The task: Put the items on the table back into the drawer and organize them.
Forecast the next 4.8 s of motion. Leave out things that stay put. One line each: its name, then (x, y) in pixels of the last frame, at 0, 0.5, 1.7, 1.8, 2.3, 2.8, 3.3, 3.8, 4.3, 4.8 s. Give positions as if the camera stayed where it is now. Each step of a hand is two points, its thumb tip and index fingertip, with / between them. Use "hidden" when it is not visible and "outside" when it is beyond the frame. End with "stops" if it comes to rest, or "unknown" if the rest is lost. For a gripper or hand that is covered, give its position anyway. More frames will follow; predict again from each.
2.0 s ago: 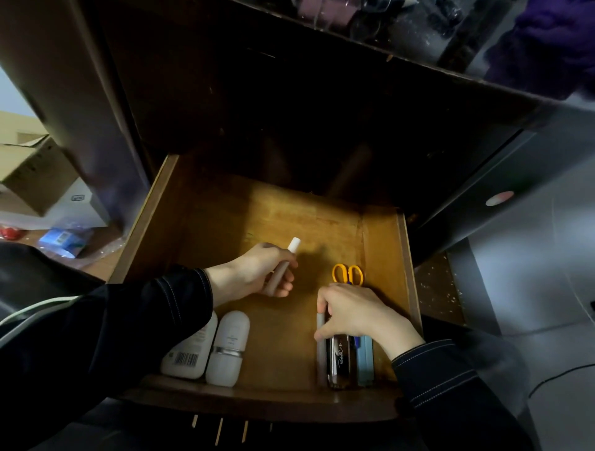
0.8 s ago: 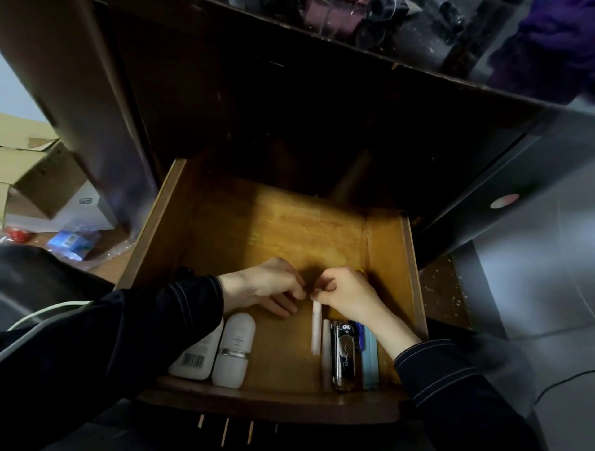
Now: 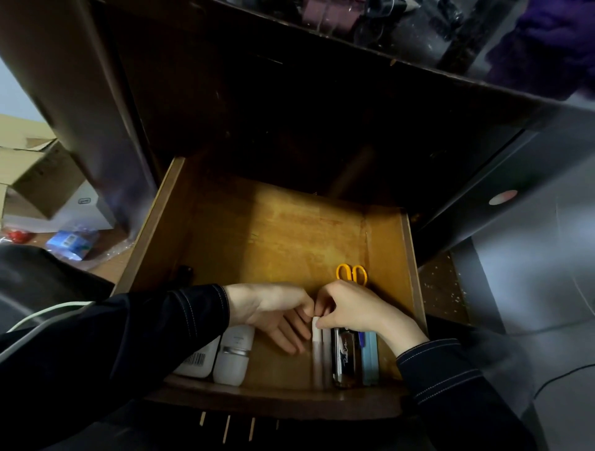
black and silver makeup brush: hidden hidden outside outside outside outside outside (411, 191) (316, 246) (301, 285)
small cosmetic tube with black cap: (392, 6) (392, 6) (392, 6) (392, 6) (392, 6) outside outside (302, 190) (273, 253) (295, 255)
left hand: (308, 317)/(312, 328) (309, 316)/(308, 326) outside outside outside outside outside (330, 185)/(320, 174) (312, 231)/(306, 238) (319, 260)/(307, 269)
right hand: (315, 324)/(320, 316) (319, 309)/(320, 305) (407, 18)/(401, 21) (415, 5)/(404, 11) outside outside outside (427, 190)/(424, 183) (318, 253)/(318, 253) (318, 251)/(317, 244)

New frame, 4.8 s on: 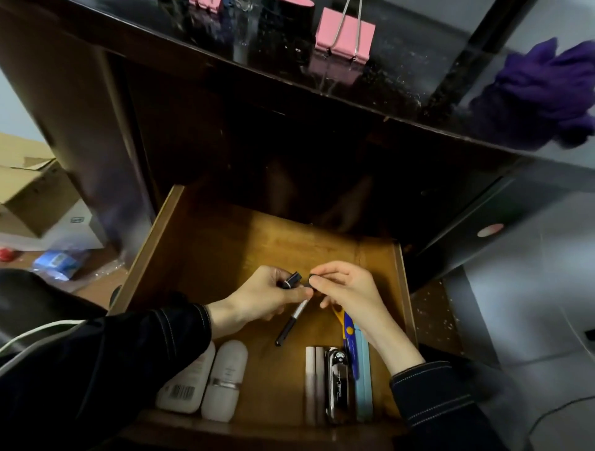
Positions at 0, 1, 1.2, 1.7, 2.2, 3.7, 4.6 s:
black and silver makeup brush: (296, 315) (301, 368) (300, 383) stops
small cosmetic tube with black cap: (289, 283) (277, 272) (277, 272) (276, 302) (287, 334) (291, 393) (290, 397)
left hand: (313, 290)/(302, 298) (282, 280)/(283, 286) (282, 280)/(284, 285) (296, 291)/(295, 277) (291, 312)/(289, 303) (285, 377)/(279, 376) (278, 359)/(273, 364)
right hand: (313, 280)/(311, 273) (295, 335)/(292, 326) (295, 347)/(292, 339) (314, 279)/(309, 274) (297, 299)/(294, 290) (295, 349)/(300, 345) (294, 335)/(295, 339)

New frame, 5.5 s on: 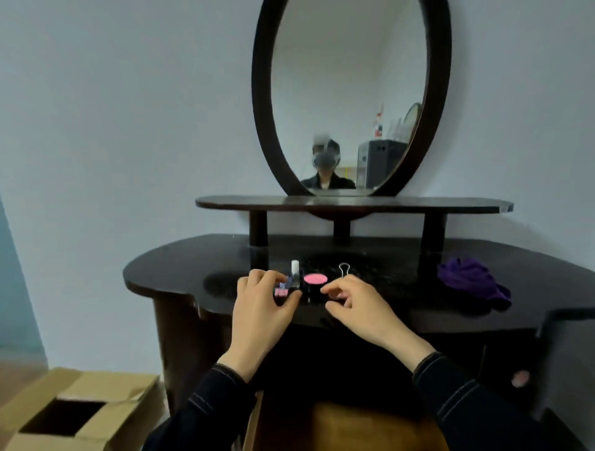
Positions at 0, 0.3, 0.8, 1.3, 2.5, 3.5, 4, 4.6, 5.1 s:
bunch of small colorful binder clips: (281, 290) (284, 281) (285, 279) (287, 272) (302, 275) (287, 272) (310, 398) outside outside
small blue binder clip: hidden hidden hidden hidden (324, 259) (317, 269) (349, 378) outside outside
left hand: (299, 291)/(288, 281) (300, 285)/(280, 268) (287, 282)/(284, 274) (289, 271)/(284, 275) (302, 253)/(314, 261) (285, 255)/(292, 258) (328, 371)/(327, 389) (330, 449)/outside outside
right hand: (327, 304)/(319, 293) (320, 297)/(310, 285) (307, 281)/(305, 275) (313, 271)/(310, 267) (325, 251)/(327, 249) (323, 268)/(319, 262) (357, 372)/(354, 372) outside outside

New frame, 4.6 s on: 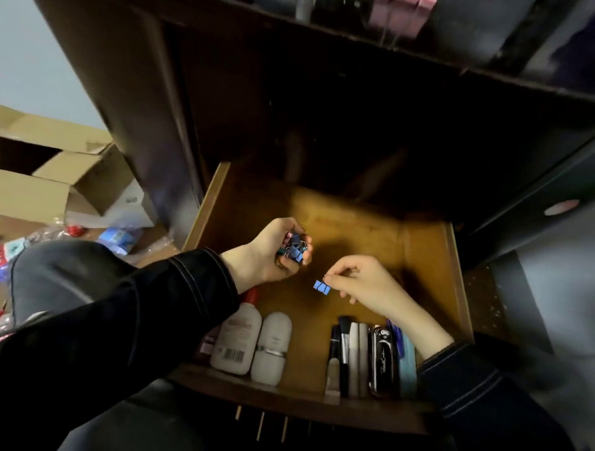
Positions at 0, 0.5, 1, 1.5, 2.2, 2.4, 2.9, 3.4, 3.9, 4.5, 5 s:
bunch of small colorful binder clips: (293, 247) (296, 255) (296, 255) (296, 254) (302, 265) (304, 268) (304, 261) (297, 259) stops
small blue binder clip: (323, 286) (301, 351) (296, 375) (295, 384) stops
small pink binder clip: hidden hidden hidden hidden (310, 256) (316, 256) (332, 257) (338, 253) (313, 354) (314, 376) (313, 387)
left hand: (304, 237)/(308, 244) (309, 244)/(312, 250) (309, 244)/(311, 250) (308, 242)/(311, 249) (317, 245)/(321, 267) (319, 231)/(326, 269) (325, 245)/(326, 264) (316, 249)/(319, 257) (313, 246)/(316, 253) stops
right hand: (324, 277)/(324, 280) (302, 344)/(304, 347) (299, 364)/(299, 365) (298, 371)/(303, 377) (321, 256)/(322, 256) (316, 263)/(319, 258) (329, 252)/(332, 254) (345, 247)/(341, 247) (311, 344)/(316, 350) (322, 360)/(330, 366) (320, 364)/(332, 369)

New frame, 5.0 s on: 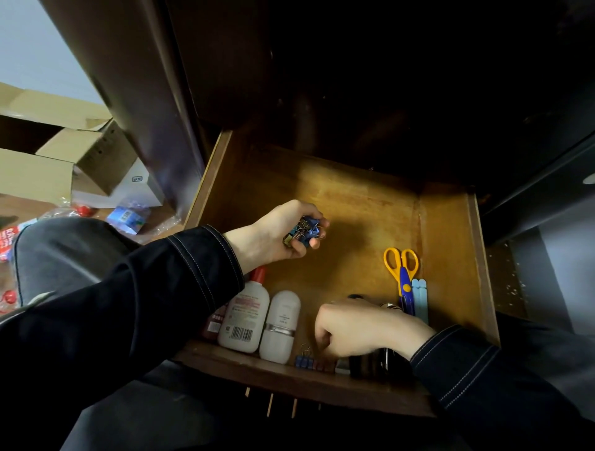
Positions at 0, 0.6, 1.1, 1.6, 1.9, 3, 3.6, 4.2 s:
small blue binder clip: hidden (317, 231) (328, 243) (343, 221) (344, 227) (322, 299) (304, 348) (303, 352)
left hand: (320, 221)/(324, 228) (316, 228)/(325, 229) (323, 230)/(326, 234) (323, 226)/(327, 234) (338, 231)/(343, 237) (323, 219)/(330, 227) stops
right hand: (330, 343)/(343, 348) (341, 246)/(343, 257) (325, 245)/(324, 239) (349, 221)/(347, 217) (341, 231)/(348, 219) (324, 293)/(325, 296) (311, 334)/(312, 339) (314, 338)/(311, 344)

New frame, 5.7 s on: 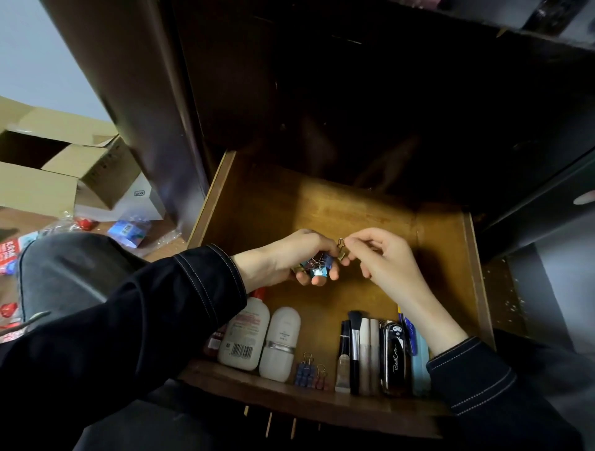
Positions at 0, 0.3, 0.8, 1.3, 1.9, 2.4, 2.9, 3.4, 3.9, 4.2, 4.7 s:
small yellow binder clip: (342, 250) (349, 248) (328, 351) (324, 369) (321, 372) stops
small blue binder clip: hidden hidden hidden hidden hidden hidden hidden hidden hidden (331, 274) (347, 253)
left hand: (339, 253)/(346, 266) (341, 255)/(344, 263) (329, 247)/(337, 256) (328, 248)/(337, 257) (328, 248)/(337, 258) (328, 248)/(336, 257) (328, 248)/(337, 258) (325, 227)/(336, 257) (337, 240)/(338, 263) (334, 245)/(338, 272) (335, 252)/(339, 268)
right hand: (348, 240)/(343, 243) (352, 242)/(349, 245) (334, 344)/(335, 348) (328, 356)/(328, 360) (327, 357)/(324, 360) (319, 353)/(324, 356) (311, 356)/(306, 358) (347, 246)/(341, 245) (330, 263)/(330, 267) (331, 261)/(330, 263) (355, 246)/(350, 250)

